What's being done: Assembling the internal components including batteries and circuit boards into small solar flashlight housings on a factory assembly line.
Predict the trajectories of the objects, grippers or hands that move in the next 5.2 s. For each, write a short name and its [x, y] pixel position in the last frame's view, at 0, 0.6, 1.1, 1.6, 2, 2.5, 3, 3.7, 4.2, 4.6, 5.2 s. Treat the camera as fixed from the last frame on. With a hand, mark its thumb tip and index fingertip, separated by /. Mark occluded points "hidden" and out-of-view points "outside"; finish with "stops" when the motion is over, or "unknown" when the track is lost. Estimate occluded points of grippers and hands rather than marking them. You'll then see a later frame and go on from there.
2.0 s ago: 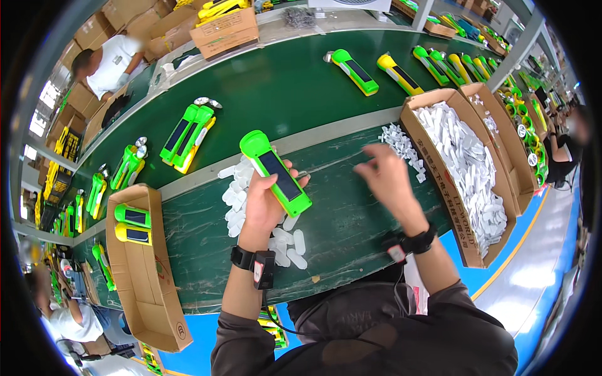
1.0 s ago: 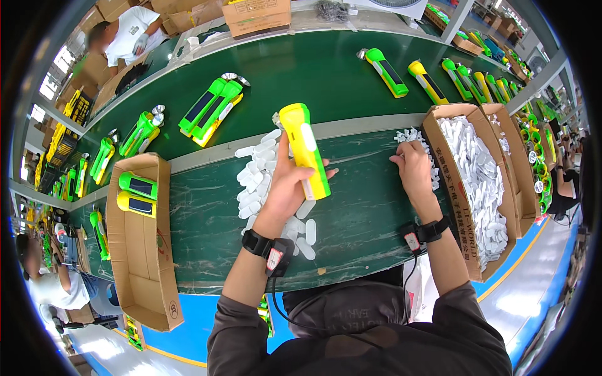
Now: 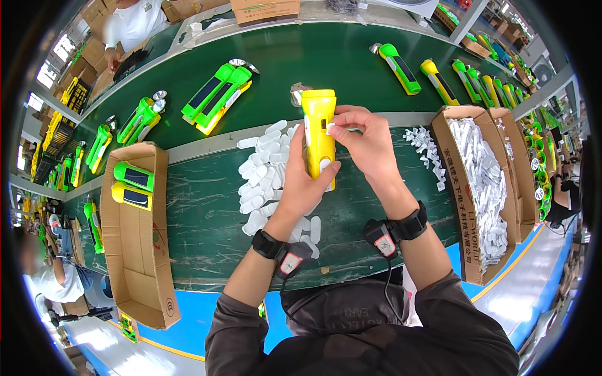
green and yellow solar flashlight: [320, 139] [331, 148] [334, 148] [329, 123] [359, 57] [384, 64] stops
yellow and green solar flashlight: [132, 196] [132, 196] [132, 196] [132, 196] [132, 196] [134, 194] [194, 187] [308, 154] [297, 140] [290, 131] [263, 138]
left hand: [334, 165]/[307, 123] [338, 173]/[312, 129] [340, 172]/[318, 127] [337, 133]/[317, 104] [126, 194]/[116, 217] [137, 180]/[138, 183] [197, 165]/[201, 160] [267, 140]/[293, 132] [268, 132]/[294, 120] [270, 123]/[287, 110] [264, 128]/[268, 118]
right hand: [332, 128]/[332, 122] [332, 132]/[342, 106] [333, 128]/[342, 108] [342, 148]/[327, 135] [352, 85]/[366, 62] [362, 81]/[387, 62] [282, 225]/[278, 183] [317, 193]/[323, 165] [321, 164]/[318, 147] [319, 155]/[313, 143] [318, 205]/[303, 198]

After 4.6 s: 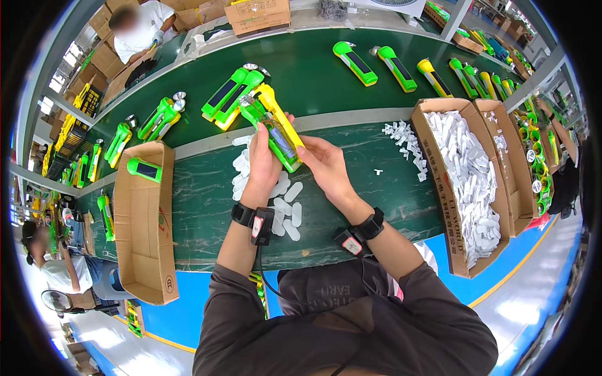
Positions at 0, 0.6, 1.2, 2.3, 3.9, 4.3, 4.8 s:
yellow and green solar flashlight: [275, 129] [253, 136] [263, 139] [263, 137] [274, 141] stops
white oval plastic cover: hidden hidden [298, 157] [258, 136] [257, 133] [259, 135] hidden
left hand: [258, 123]/[275, 111] [254, 128]/[259, 119] [275, 140]/[270, 125] [285, 139]/[271, 125] [272, 137]/[278, 122] [275, 147]/[279, 127] [265, 136]/[275, 122]
right hand: [300, 149]/[297, 139] [302, 194]/[289, 187] [302, 164]/[296, 138] [261, 137]/[266, 134] [302, 137]/[306, 122] [288, 158]/[288, 137] [286, 165]/[288, 143]

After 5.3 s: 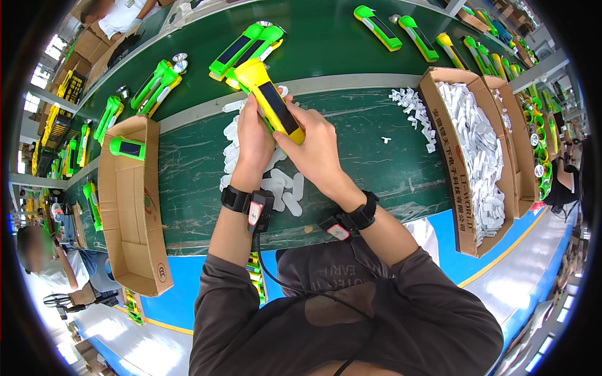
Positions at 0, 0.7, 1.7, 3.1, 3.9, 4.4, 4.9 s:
yellow and green solar flashlight: [269, 102] [265, 107] [271, 134] [330, 137] [329, 148] [332, 147] [339, 102]
small white switch button: [386, 140] [386, 140] [386, 140] hidden [331, 141] [328, 111] [324, 82]
left hand: [248, 94]/[272, 86] [257, 97]/[270, 86] [224, 96]/[271, 93] [327, 139]/[319, 120] [336, 161]/[307, 125] [338, 163]/[307, 127] [337, 100]/[325, 85]
right hand: [281, 136]/[289, 105] [277, 143]/[286, 106] [274, 90]/[281, 77] [372, 135]/[387, 136] [330, 142]/[329, 139] [324, 138]/[327, 119] [357, 128]/[334, 108]

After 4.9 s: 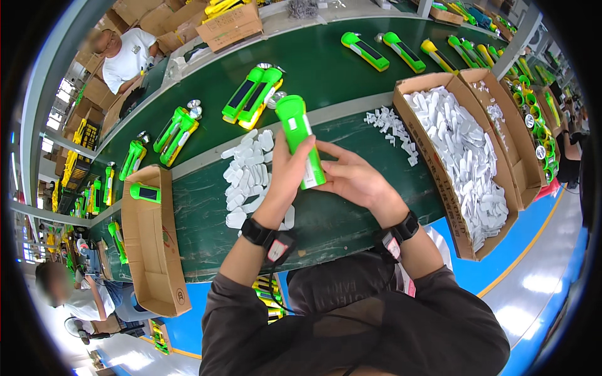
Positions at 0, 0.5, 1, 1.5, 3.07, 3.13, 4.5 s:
yellow and green solar flashlight: [301, 141] [344, 56] [350, 59] stops
green and yellow solar flashlight: [261, 97] [271, 89] [270, 90] [277, 163] [268, 177] [260, 179] [274, 149]
left hand: [309, 136]/[300, 123] [269, 110]/[253, 97] [276, 112]/[258, 105] [256, 160]/[285, 147] [270, 173]/[272, 157] [265, 176]/[263, 161] [284, 143]/[278, 134]
right hand: [326, 159]/[309, 143] [345, 80]/[348, 57] [298, 93]/[319, 79] [283, 175]/[287, 146] [306, 200]/[301, 185] [304, 201]/[300, 187] [285, 127]/[276, 108]

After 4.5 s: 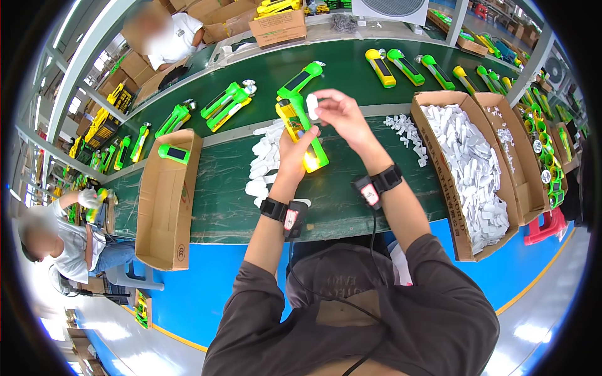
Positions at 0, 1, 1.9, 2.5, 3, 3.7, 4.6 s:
green and yellow solar flashlight: [303, 132] [299, 118] [295, 128] [297, 128] [302, 129] [300, 140] [301, 141]
white oval plastic cover: [312, 106] [292, 120] [282, 121] hidden hidden hidden hidden
left hand: [313, 127]/[308, 121] [311, 123]/[301, 115] [285, 120]/[301, 118] [281, 122]/[304, 118] [288, 122]/[307, 120] [267, 120]/[295, 113] [296, 125]/[300, 121]
right hand: [316, 111]/[311, 95] [297, 127]/[302, 124] [309, 148]/[312, 131] [309, 151]/[314, 131] [312, 153]/[319, 134] [312, 157]/[315, 140] [399, 256]/[401, 239]

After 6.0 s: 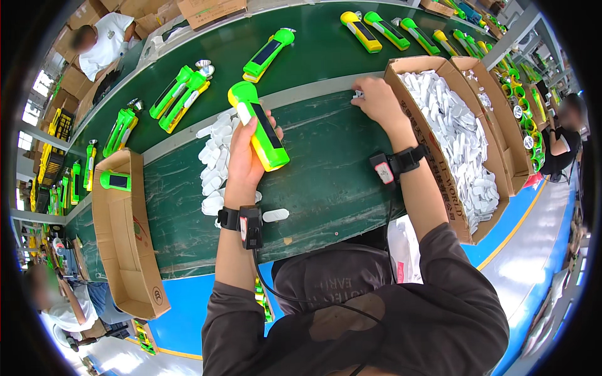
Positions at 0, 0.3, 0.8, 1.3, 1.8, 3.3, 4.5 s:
green and yellow solar flashlight: [259, 126] [259, 127] [263, 124] [255, 121] [255, 122] [342, 42] [345, 37]
green and yellow solar flashlight: [267, 54] [267, 54] [267, 54] [267, 54] [267, 54] [286, 49] [269, 106]
small white switch button: hidden [347, 92] [339, 95] [266, 105] hidden hidden hidden
white oval plastic cover: [245, 113] [248, 114] [277, 106] hidden hidden hidden hidden
left hand: [253, 118]/[261, 107] [257, 118]/[261, 106] [268, 120]/[269, 100] [281, 123]/[263, 99] [282, 126]/[255, 101] [287, 70]/[260, 49] [260, 109]/[264, 97]
right hand: [361, 97]/[357, 86] [353, 93]/[352, 89] [340, 99]/[341, 92] [265, 107]/[264, 102] [261, 104]/[266, 87] [341, 62]/[350, 43] [282, 122]/[284, 102]

